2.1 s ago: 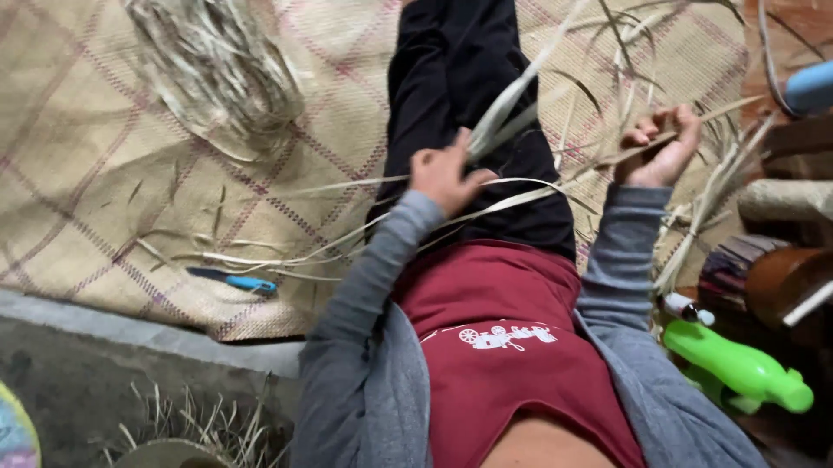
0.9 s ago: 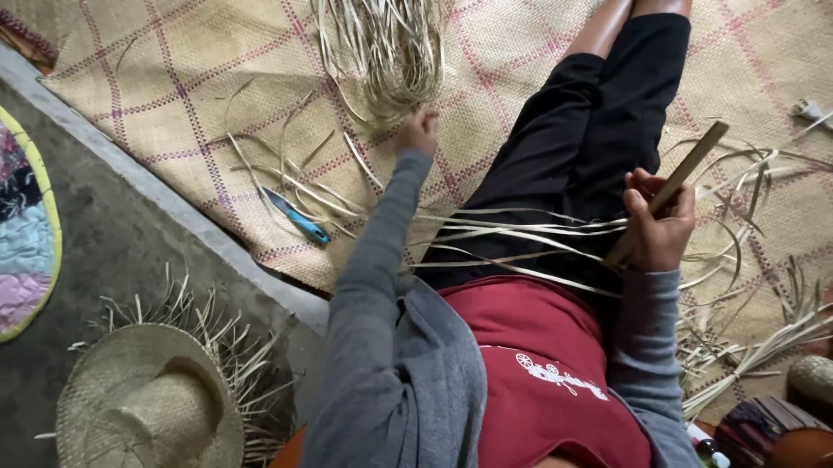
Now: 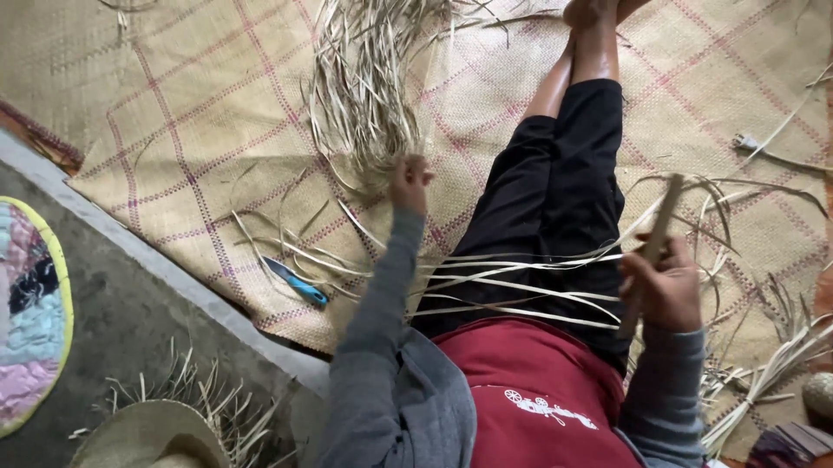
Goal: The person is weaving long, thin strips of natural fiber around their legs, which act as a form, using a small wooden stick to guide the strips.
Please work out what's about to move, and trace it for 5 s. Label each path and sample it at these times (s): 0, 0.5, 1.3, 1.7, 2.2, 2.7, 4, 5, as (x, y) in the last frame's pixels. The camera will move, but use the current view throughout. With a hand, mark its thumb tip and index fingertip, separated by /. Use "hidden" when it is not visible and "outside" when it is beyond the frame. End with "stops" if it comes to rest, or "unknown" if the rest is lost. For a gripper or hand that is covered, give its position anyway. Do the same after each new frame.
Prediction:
flat wooden stick: (652, 254) (560, 270) (556, 270) (558, 281) (631, 263) (550, 271) (795, 315) (745, 300)
long pale fiber strip: (436, 104) (558, 174) (583, 136) (569, 134) (536, 240) (529, 166) (614, 256) (632, 245)
left hand: (418, 161)/(420, 157) (528, 284)/(523, 280) (543, 276)/(536, 280) (538, 278)/(538, 276) (394, 194)/(390, 207) (502, 257)/(510, 243) (413, 201)/(404, 200) (461, 228)/(456, 226)
right hand: (627, 257)/(639, 235) (560, 264)/(552, 261) (556, 264)/(544, 259) (553, 269)/(547, 273) (633, 265)/(621, 274) (541, 266)/(543, 278) (830, 303)/(812, 314) (791, 261)/(761, 261)

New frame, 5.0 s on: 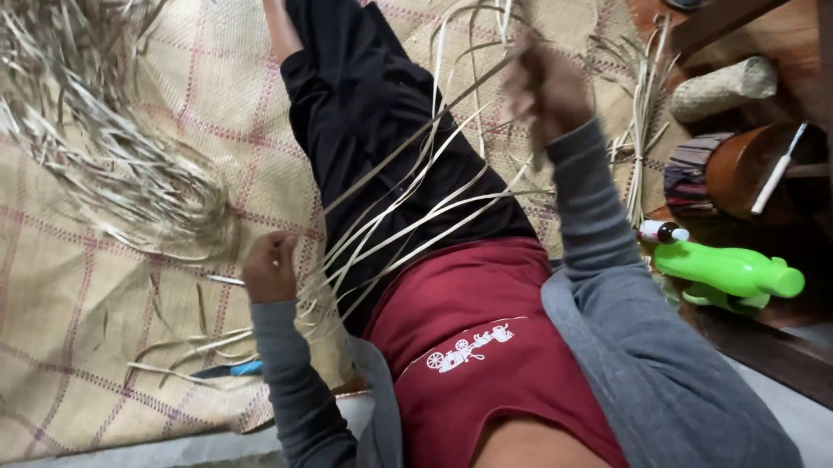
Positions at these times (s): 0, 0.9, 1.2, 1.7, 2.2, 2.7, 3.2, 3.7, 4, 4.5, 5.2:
flat wooden stick: (535, 97) (455, 121) (451, 131) (454, 133) (491, 149) (450, 236) (438, 220) (448, 160) (482, 108) (393, 211) (399, 216)
long pale fiber strip: (423, 130) (397, 105) (404, 109) (393, 120) (382, 133) (364, 195) (321, 187) (367, 212) (368, 189) (399, 205) (363, 230)
left hand: (294, 238)/(288, 239) (400, 146)/(395, 149) (416, 150)/(409, 154) (369, 162)/(367, 160) (111, 305)/(87, 300) (375, 246)/(354, 250) (306, 238)/(314, 244) (339, 271)/(334, 267) (244, 300)/(244, 304) (361, 256)/(361, 255) (325, 265)/(323, 263)
right hand: (538, 35)/(520, 54) (442, 128)/(439, 111) (437, 128)/(441, 117) (439, 130)/(442, 119) (486, 143)/(470, 130) (451, 236)/(434, 236) (442, 237)/(424, 222) (449, 147)/(449, 157) (482, 74)/(477, 106) (398, 223)/(377, 204) (382, 203)/(404, 222)

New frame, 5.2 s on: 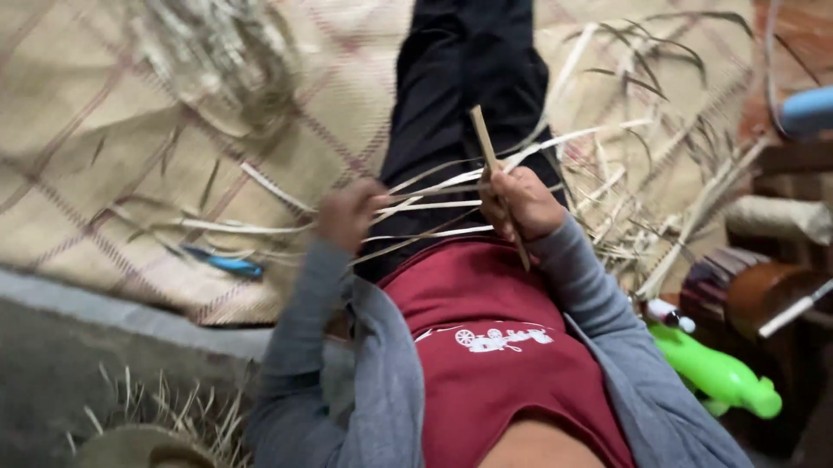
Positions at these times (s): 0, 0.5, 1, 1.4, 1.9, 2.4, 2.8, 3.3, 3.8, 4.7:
flat wooden stick: (501, 189) (605, 173) (538, 199) (543, 205) (675, 160) (687, 175) (693, 183) (665, 217) (659, 232) (620, 141)
long pale fiber strip: (449, 183) (539, 188) (559, 161) (518, 200) (533, 146) (551, 101) (522, 147) (582, 218) (543, 220) (442, 226)
left hand: (386, 197)/(382, 194) (224, 212)/(221, 209) (365, 171)/(375, 174) (485, 207)/(480, 207) (306, 144)/(291, 151) (397, 154)/(385, 176) (476, 169)/(467, 134) (527, 250)/(531, 221) (524, 240)/(522, 202) (324, 178)/(276, 179)
right hand: (494, 168)/(500, 197) (624, 158)/(603, 176) (530, 185)/(532, 195) (542, 183)/(542, 207) (702, 138)/(676, 161) unknown

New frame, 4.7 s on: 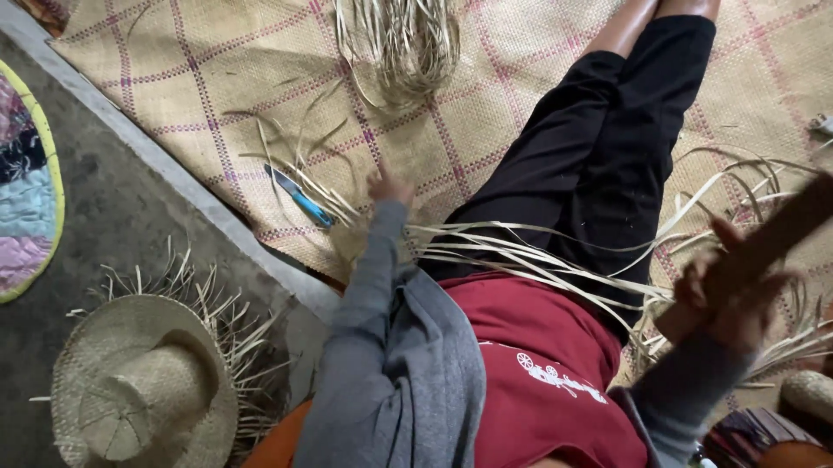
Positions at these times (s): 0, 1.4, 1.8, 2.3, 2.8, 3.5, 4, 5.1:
flat wooden stick: (748, 260) (548, 234) (596, 227) (796, 279) (576, 212) (609, 211) (598, 213) (662, 242)
long pale fiber strip: hidden (488, 160) (586, 110) (580, 166) (616, 212) (603, 218) (582, 214) (576, 219)
left hand: (423, 171)/(382, 151) (535, 203)/(537, 206) (557, 214)/(560, 213) (486, 141)/(484, 140) (559, 198)/(557, 201) (569, 210)/(571, 202) (566, 208)/(567, 204) (343, 108)/(345, 110)
right hand: (796, 277)/(717, 224) (555, 237)/(545, 207) (607, 221)/(599, 221) (828, 286)/(830, 251) (580, 203)/(567, 216) (605, 213)/(603, 211) (585, 218)/(592, 211) (676, 236)/(649, 250)

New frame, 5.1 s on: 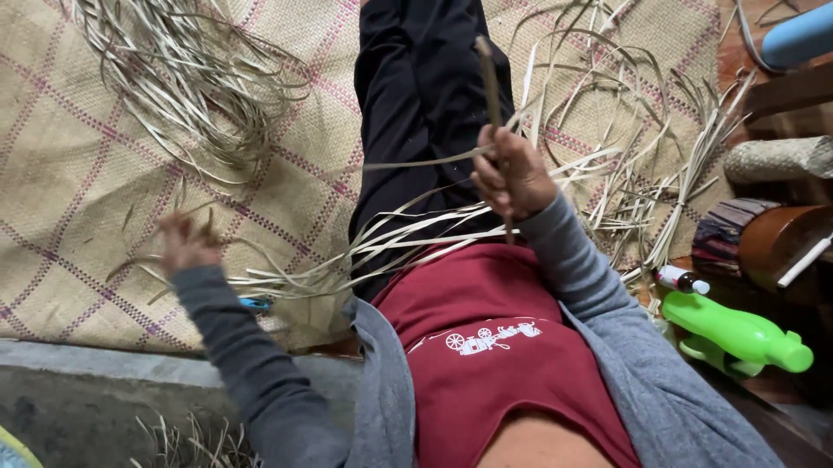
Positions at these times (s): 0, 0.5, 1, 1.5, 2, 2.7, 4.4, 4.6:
flat wooden stick: (497, 140) (436, 166) (480, 155) (543, 136) (667, 89) (587, 105) (489, 116) (450, 161)
long pale fiber strip: (436, 161) (465, 142) (422, 161) (436, 155) (485, 66) (434, 107) (345, 129) (365, 175)
left hand: (185, 214)/(190, 214) (420, 177)/(421, 168) (333, 179)/(330, 190) (217, 202)/(212, 212) (267, 173)/(264, 157) (302, 148)/(304, 155) (151, 221)/(155, 214) (378, 208)/(385, 192)
right hand: (502, 129)/(495, 154) (432, 159)/(434, 176) (486, 131)/(485, 164) (556, 114)/(541, 144) (715, 45)/(679, 46) (589, 60)/(581, 79) (500, 106)/(490, 126) (444, 139)/(452, 164)

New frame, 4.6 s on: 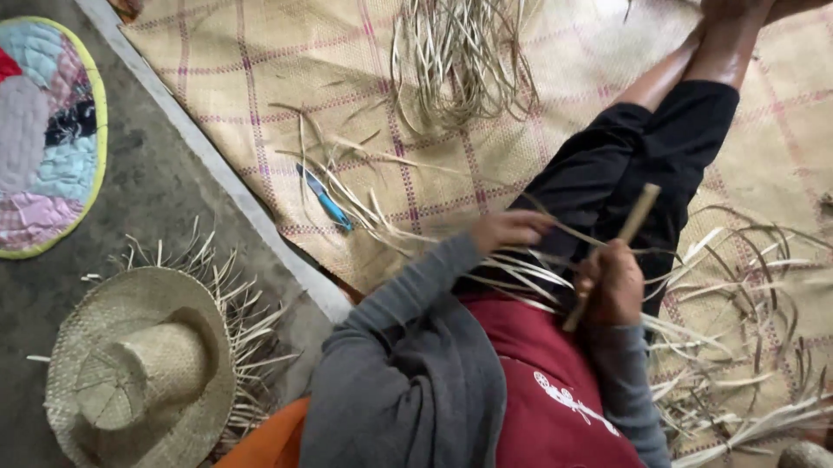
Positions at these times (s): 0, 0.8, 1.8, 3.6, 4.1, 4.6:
flat wooden stick: (612, 256) (690, 278) (644, 251) hidden hidden outside
long pale fiber strip: (540, 208) (589, 223) (591, 238) (531, 239) (558, 248) (558, 248)
left hand: (528, 237)/(542, 233) (531, 180)/(529, 184) (592, 227)/(591, 221) (427, 137)/(393, 128) (422, 131)/(381, 126) (458, 98)/(462, 90)
right hand: (623, 238)/(612, 260) (721, 266)/(689, 283) (663, 249)/(651, 249) unknown

